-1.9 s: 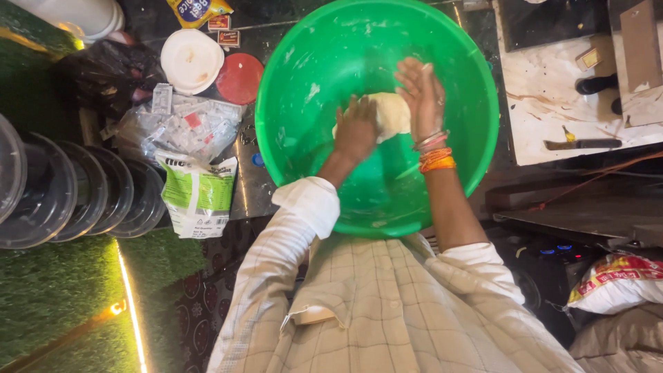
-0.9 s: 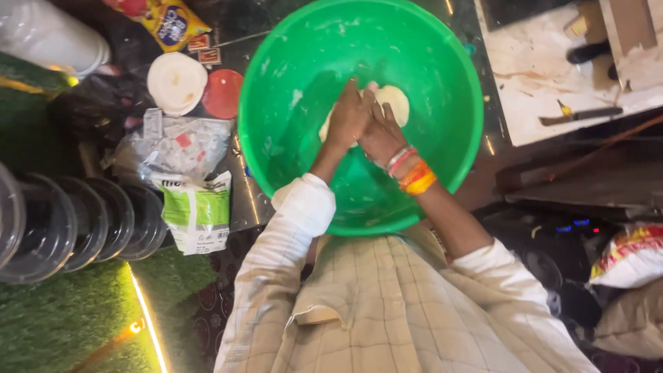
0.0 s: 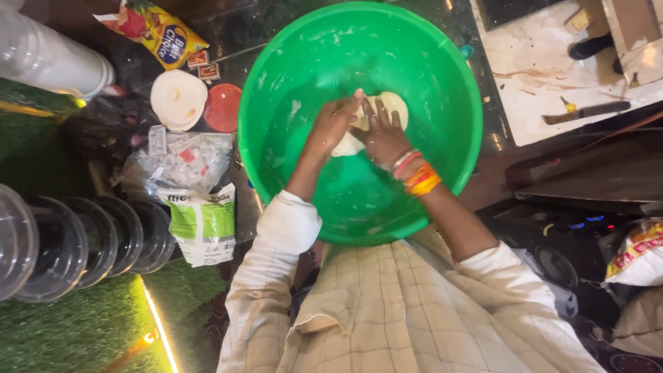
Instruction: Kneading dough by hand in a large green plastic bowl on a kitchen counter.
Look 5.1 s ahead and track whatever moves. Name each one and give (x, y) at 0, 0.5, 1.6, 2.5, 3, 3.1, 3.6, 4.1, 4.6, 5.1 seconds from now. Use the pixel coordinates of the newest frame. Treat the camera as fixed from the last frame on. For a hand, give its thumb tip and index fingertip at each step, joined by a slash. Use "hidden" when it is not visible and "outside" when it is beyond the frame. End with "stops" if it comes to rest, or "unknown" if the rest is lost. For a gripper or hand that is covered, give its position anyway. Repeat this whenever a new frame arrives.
pale dough lump: (371, 120) (370, 111) (360, 91) (359, 72) (359, 73) (358, 76) (364, 79) (366, 82) (360, 90) (351, 85)
left hand: (355, 91)/(352, 95) (377, 147)/(355, 93) (356, 65)/(340, 63) (358, 55)/(340, 51) (353, 54)/(339, 49) (358, 55)/(348, 53) (361, 52)/(344, 64) (362, 74)/(354, 68) (368, 63)/(351, 72) (356, 62)/(345, 38)
right hand: (370, 141)/(357, 119) (379, 136)/(370, 90) (358, 74)/(362, 60) (361, 51)/(370, 58) (354, 63)/(361, 63) (354, 63)/(361, 61) (366, 46)/(367, 51) (361, 71)/(365, 60) (364, 61)/(364, 60) (351, 79)/(350, 64)

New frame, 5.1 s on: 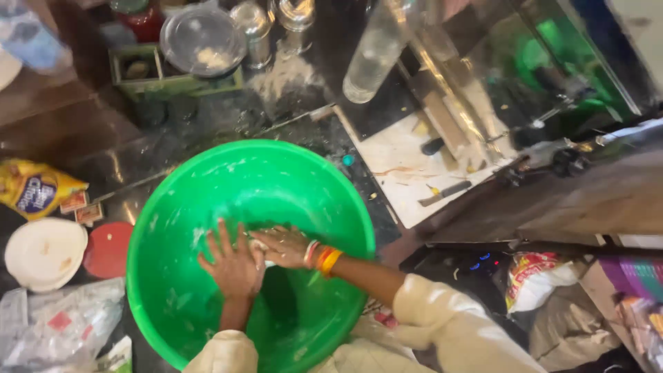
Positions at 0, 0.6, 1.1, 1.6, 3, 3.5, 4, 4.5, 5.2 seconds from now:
pale dough lump: (262, 257) (266, 289) (288, 332) (291, 311) (287, 295) (292, 322) (278, 294) (290, 292) (269, 306)
left hand: (259, 238)/(241, 221) (258, 270)/(246, 275) (307, 355)/(287, 341) (277, 292)/(283, 300) (278, 305)/(284, 313) (315, 329)/(257, 317) (285, 314)/(253, 290) (300, 316)/(263, 295) (300, 307)/(247, 296)
right hand: (260, 250)/(255, 235) (255, 259)/(264, 257) (300, 337)/(310, 327) (286, 304)/(287, 299) (296, 303)/(299, 303) (278, 292)/(294, 289) (262, 251)/(270, 251) (259, 255)/(268, 249) (253, 270)/(258, 268)

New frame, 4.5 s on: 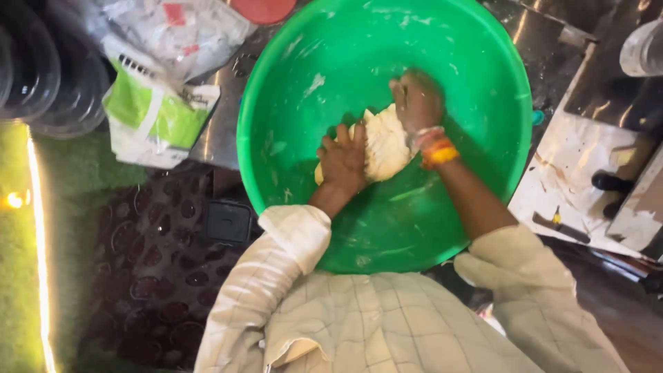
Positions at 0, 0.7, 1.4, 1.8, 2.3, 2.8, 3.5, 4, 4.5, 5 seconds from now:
pale dough lump: (379, 145) (354, 137) (374, 120) (375, 161) (352, 164) (361, 145) (367, 147) (372, 160) (354, 159) (368, 139)
left hand: (365, 170)/(359, 122) (374, 165)/(348, 105) (364, 154)/(357, 111) (375, 190)/(367, 148) (375, 188)/(354, 127) (382, 183)/(367, 124) (382, 188)/(371, 134) (359, 171)/(356, 144) (358, 149)/(344, 123) (366, 151)/(347, 116)
right hand: (392, 84)/(405, 87) (380, 93)/(380, 94) (374, 53)/(389, 45) (380, 144)/(381, 114) (387, 106)/(392, 110) (378, 53)/(398, 39) (397, 60)/(414, 48) (380, 63)/(399, 46) (366, 119)/(384, 96) (370, 70)/(391, 51)

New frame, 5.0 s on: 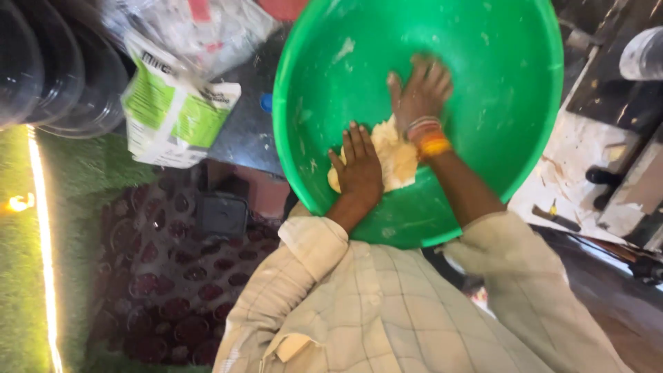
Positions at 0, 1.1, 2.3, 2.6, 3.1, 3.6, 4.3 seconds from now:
pale dough lump: (381, 157) (387, 131) (478, 71) (399, 80) (387, 208) (481, 134) (458, 177)
large green plastic bowl: (417, 102) (413, 168) (414, 171) (418, 174) (430, 164) (437, 147) (447, 137)
left hand: (375, 166)/(360, 129) (279, 181)/(258, 163) (275, 174)/(255, 154) (280, 179)/(264, 155) (285, 170)/(277, 148) (300, 156)/(284, 125) (310, 141)/(301, 104)
right hand: (389, 85)/(413, 68) (418, 77)/(426, 54) (442, 58)/(451, 49) (369, 84)/(392, 60) (394, 230)/(382, 198) (449, 176)/(489, 118) (440, 220)/(446, 197)

